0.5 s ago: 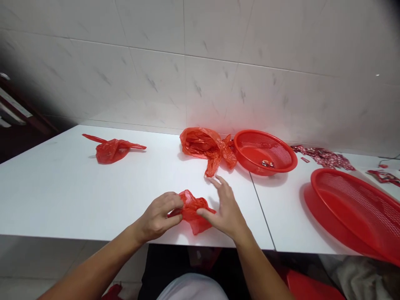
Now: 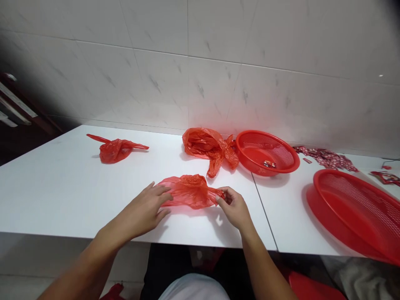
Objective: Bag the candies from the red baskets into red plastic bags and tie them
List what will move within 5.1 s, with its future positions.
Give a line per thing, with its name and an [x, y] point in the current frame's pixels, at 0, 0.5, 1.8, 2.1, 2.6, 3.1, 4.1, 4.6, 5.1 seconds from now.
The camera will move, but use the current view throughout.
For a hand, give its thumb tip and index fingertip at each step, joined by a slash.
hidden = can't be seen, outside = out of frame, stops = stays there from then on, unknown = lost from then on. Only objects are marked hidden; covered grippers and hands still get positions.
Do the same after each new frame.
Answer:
red plastic bag: [189, 192] [213, 204] [221, 228] [221, 226] [224, 234] [215, 231] [209, 209] [209, 202] [218, 200]
small round red basket: [267, 153] [267, 153] [268, 154] [271, 162] [235, 168] [241, 156] [223, 146] [270, 126] [277, 156]
bunch of wrapped candies: [269, 164] [269, 164] [269, 166] [272, 175] [245, 183] [236, 188] [231, 171] [205, 201] hidden
right hand: [217, 197]/[215, 194] [251, 184]/[245, 187] [281, 169]/[277, 169] [284, 181]/[281, 179] [264, 204]/[252, 202] [265, 204]/[258, 210] [247, 192]/[244, 195] [262, 179]/[259, 191] [268, 169]/[262, 173]

